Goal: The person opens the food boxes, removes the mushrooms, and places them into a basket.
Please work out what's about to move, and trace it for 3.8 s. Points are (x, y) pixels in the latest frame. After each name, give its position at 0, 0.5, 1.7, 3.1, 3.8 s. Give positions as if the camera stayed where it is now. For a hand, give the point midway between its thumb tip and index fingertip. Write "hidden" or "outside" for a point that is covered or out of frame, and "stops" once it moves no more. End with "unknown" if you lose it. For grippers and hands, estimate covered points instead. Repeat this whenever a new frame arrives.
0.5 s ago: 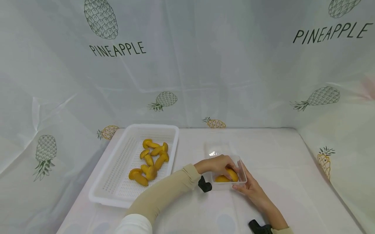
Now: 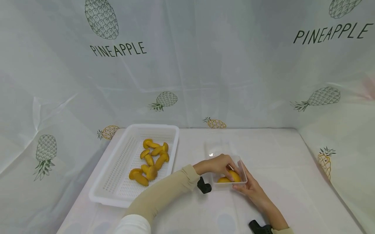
yellow mushroom: (230, 177) (228, 173) (204, 148) (156, 169) (157, 175)
left hand: (240, 180) (238, 173) (208, 144) (160, 165) (161, 170)

